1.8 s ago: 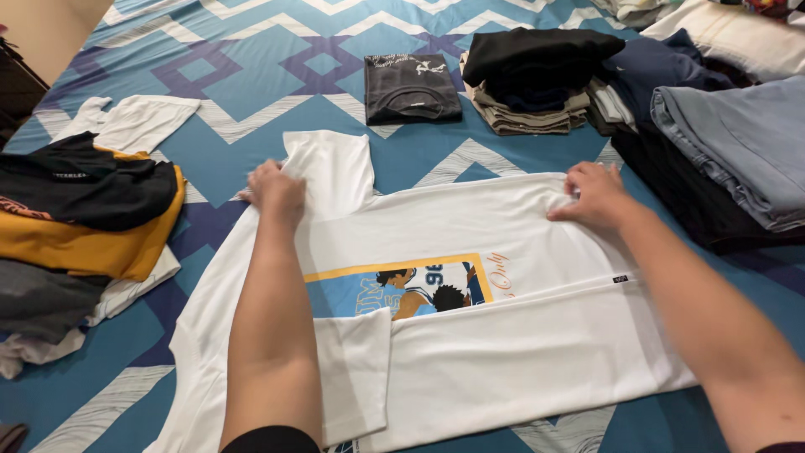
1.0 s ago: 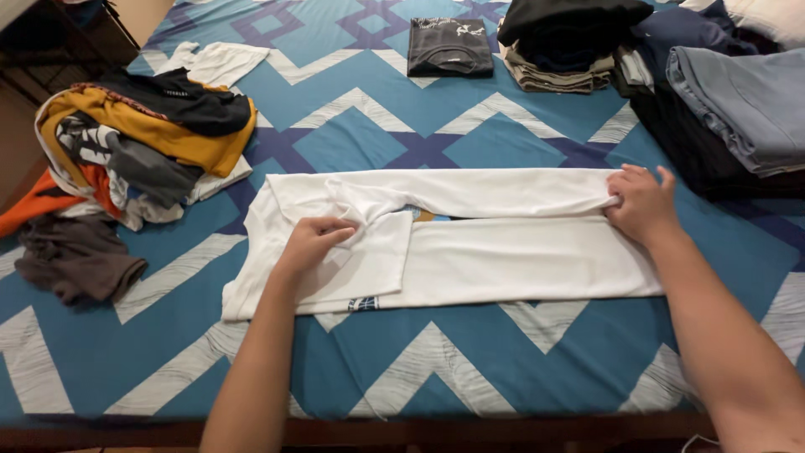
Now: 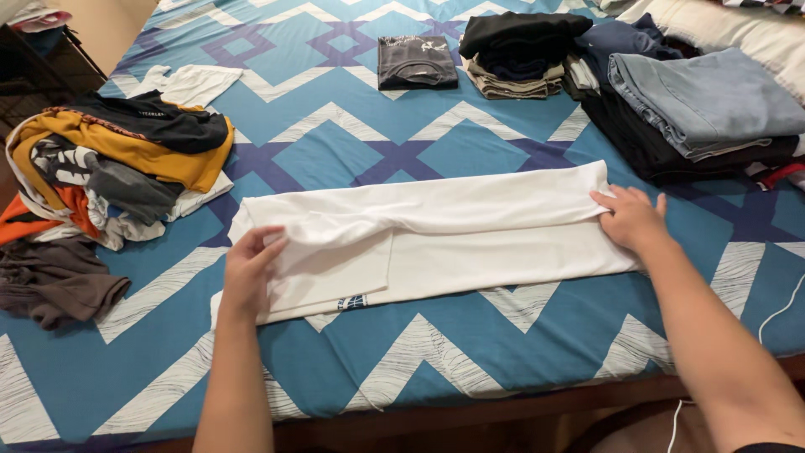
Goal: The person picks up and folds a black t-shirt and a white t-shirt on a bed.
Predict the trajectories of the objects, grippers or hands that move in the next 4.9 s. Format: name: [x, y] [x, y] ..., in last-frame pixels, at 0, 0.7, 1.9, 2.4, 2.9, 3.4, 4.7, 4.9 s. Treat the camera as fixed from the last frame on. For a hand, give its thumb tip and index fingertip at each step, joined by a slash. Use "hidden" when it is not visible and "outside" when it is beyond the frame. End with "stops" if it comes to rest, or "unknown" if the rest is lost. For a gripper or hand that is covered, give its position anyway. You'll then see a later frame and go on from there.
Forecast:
white t-shirt: [428, 243] [433, 242] [444, 239] [452, 233] [449, 236] [438, 240] [429, 247] [428, 248]
left hand: [281, 246]/[281, 234] [379, 244]/[367, 226] [350, 316]/[338, 305] [314, 206]/[272, 178] [304, 227]/[275, 190] [406, 233]/[370, 202] [385, 221]/[367, 202] [389, 223]/[366, 201]
right hand: [605, 214]/[591, 192] [545, 220]/[546, 199] [402, 292]/[399, 284] [382, 211]/[391, 210] [386, 195]/[394, 194] [424, 214]/[423, 195] [584, 198]/[600, 179] [594, 201]/[611, 182]

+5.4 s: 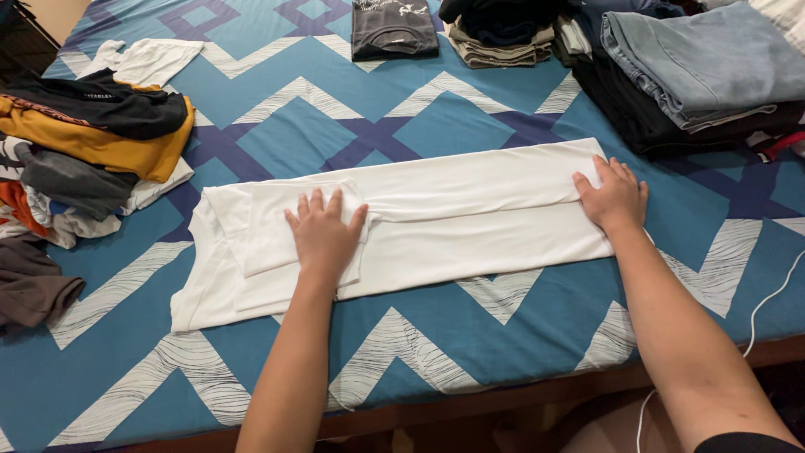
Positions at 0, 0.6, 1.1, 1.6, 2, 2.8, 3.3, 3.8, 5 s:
white t-shirt: [405, 232] [361, 230] [348, 240] [335, 242] [341, 234] [353, 234] [371, 234] [378, 231] [317, 225]
left hand: [364, 209]/[338, 191] [545, 166]/[544, 125] [538, 136]/[545, 130] [501, 156]/[469, 110] [500, 178]/[470, 127] [419, 187]/[412, 177] [331, 201]/[314, 192] [329, 199]/[315, 195] [238, 181]/[240, 181]
right hand: [575, 177]/[596, 157] [594, 227]/[600, 223] [569, 242]/[577, 234] [507, 274]/[509, 243] [509, 260]/[514, 245] [492, 169]/[500, 149] [491, 213]/[485, 189] [527, 192]/[549, 172] [232, 299]/[213, 266]

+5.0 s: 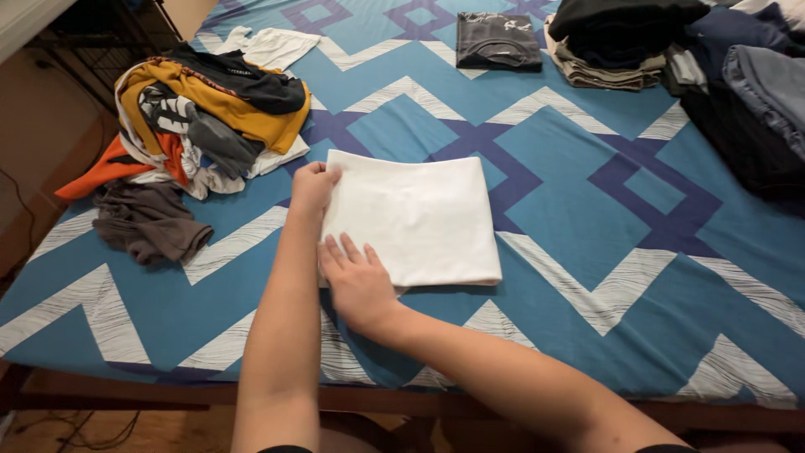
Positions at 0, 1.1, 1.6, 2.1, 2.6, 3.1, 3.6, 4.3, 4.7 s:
white t-shirt: [409, 220] [399, 224] [389, 218] [479, 228] [481, 226] [488, 224] [482, 224] [481, 229] [487, 226]
left hand: [340, 170]/[339, 171] [317, 190]/[311, 196] [323, 192]/[306, 190] [476, 177]/[465, 163] [448, 185]/[416, 162] [442, 182]/[418, 160] [450, 186]/[423, 164] [413, 260]/[393, 239] [422, 279]/[406, 261]
right hand: [334, 275]/[323, 242] [474, 190]/[482, 184] [461, 187]/[467, 179] [509, 176]/[518, 159] [536, 194]/[552, 173] [560, 172]/[572, 155] [498, 242]/[501, 205] [445, 209]/[460, 165] [414, 178]/[417, 154]

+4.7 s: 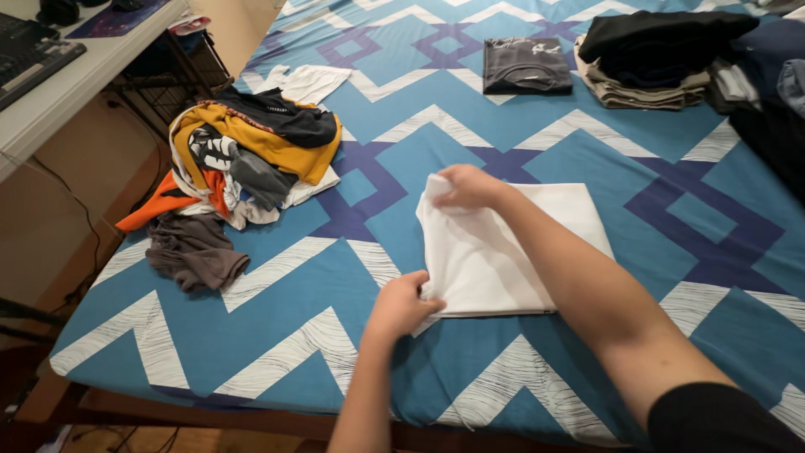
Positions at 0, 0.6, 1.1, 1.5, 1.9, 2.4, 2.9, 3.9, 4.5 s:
white t-shirt: [509, 252] [573, 238] [590, 155] [560, 223] [549, 217] [543, 223] [559, 208] [598, 111] outside
left hand: [443, 306]/[428, 287] [485, 132]/[484, 137] [503, 178]/[515, 167] [497, 189]/[496, 190] [541, 187]/[513, 157] [503, 175]/[487, 155] [493, 202]/[481, 212] [513, 90]/[507, 83] outside
right hand: [435, 204]/[438, 180] [686, 129]/[655, 128] [739, 178]/[721, 174] [616, 200]/[608, 198] [548, 187]/[566, 155] [579, 170]/[597, 151] [657, 210]/[646, 209] [720, 86]/[695, 88] outside

